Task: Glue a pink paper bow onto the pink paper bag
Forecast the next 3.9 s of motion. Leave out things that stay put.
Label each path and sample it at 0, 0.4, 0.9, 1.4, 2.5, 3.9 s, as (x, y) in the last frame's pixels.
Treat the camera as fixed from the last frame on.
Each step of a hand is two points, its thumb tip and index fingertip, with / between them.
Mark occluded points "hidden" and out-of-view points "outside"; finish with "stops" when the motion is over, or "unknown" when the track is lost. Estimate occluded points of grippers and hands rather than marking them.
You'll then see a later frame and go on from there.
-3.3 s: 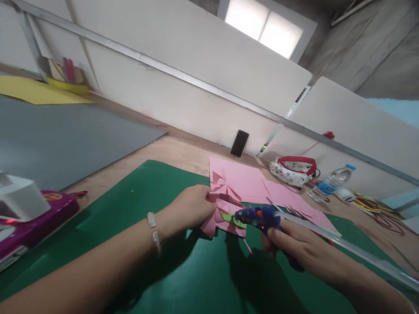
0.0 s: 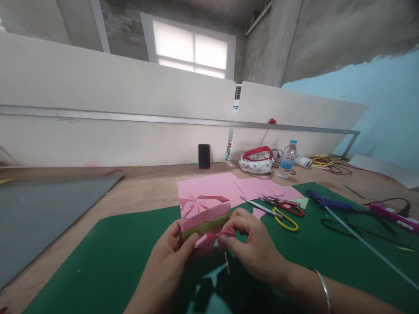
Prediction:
pink paper bow: (215, 239) (213, 234) (214, 234) (215, 235) (211, 251) (210, 237)
small pink paper bag with green band: (205, 224) (207, 221) (209, 222) (209, 222) (207, 239) (205, 232)
left hand: (209, 228)/(205, 215) (211, 234)/(210, 214) (214, 238)/(213, 218) (214, 235)/(210, 214) (217, 249)/(207, 227) (197, 226)/(205, 222)
right hand: (223, 236)/(226, 245) (222, 227)/(228, 239) (223, 226)/(232, 236) (222, 224)/(235, 212) (217, 246)/(222, 207) (228, 213)/(229, 201)

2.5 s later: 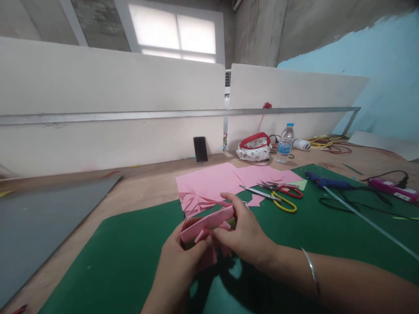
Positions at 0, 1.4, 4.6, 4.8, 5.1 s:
pink paper bow: (211, 238) (210, 226) (177, 162) stops
small pink paper bag with green band: (207, 228) (205, 221) (181, 161) stops
left hand: (215, 236)/(206, 217) (195, 217)/(203, 212) unknown
right hand: (215, 233)/(219, 197) (225, 201)/(226, 191) unknown

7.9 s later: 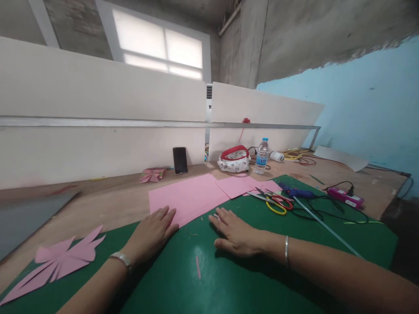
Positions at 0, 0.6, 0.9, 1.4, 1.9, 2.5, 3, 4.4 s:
jagged pink paper scrap: (253, 220) (282, 228) (299, 233) (295, 225) stops
left hand: (175, 223)/(174, 211) (175, 223)/(173, 211) (175, 222)/(174, 211) (173, 231)/(168, 236) (170, 228)/(164, 233) (173, 230)/(171, 225) (154, 212)/(151, 207) (151, 215)/(153, 206)
right hand: (211, 246)/(207, 218) (263, 246)/(253, 224) (280, 230)/(280, 221) (228, 215)/(227, 215) (226, 227)/(221, 230) (227, 229)/(222, 233) (185, 228)/(181, 225) (178, 212)/(172, 210)

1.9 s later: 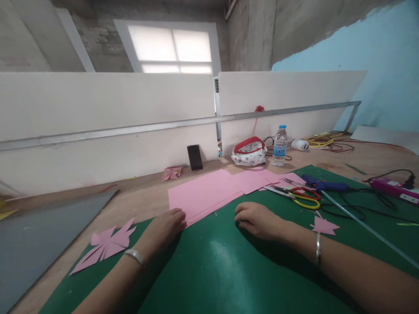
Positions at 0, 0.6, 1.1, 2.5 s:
left hand: (187, 223)/(182, 226) (190, 224)/(188, 219) (172, 208)/(170, 203) (170, 210)/(172, 202)
right hand: (240, 223)/(236, 227) (241, 226)/(237, 230) (199, 223)/(196, 220) (193, 208)/(187, 206)

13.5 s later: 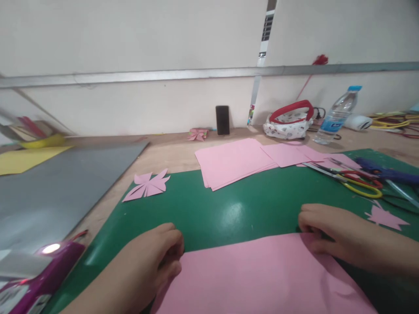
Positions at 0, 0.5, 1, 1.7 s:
large pink paper sheet: (252, 277) (256, 264) (238, 209) (238, 209)
left hand: (173, 264)/(173, 268) (211, 241)/(205, 247) (221, 185)/(209, 191) (220, 190)/(214, 198)
right hand: (307, 237)/(316, 241) (310, 213)/(318, 221) (296, 188)/(300, 185) (285, 186)/(287, 191)

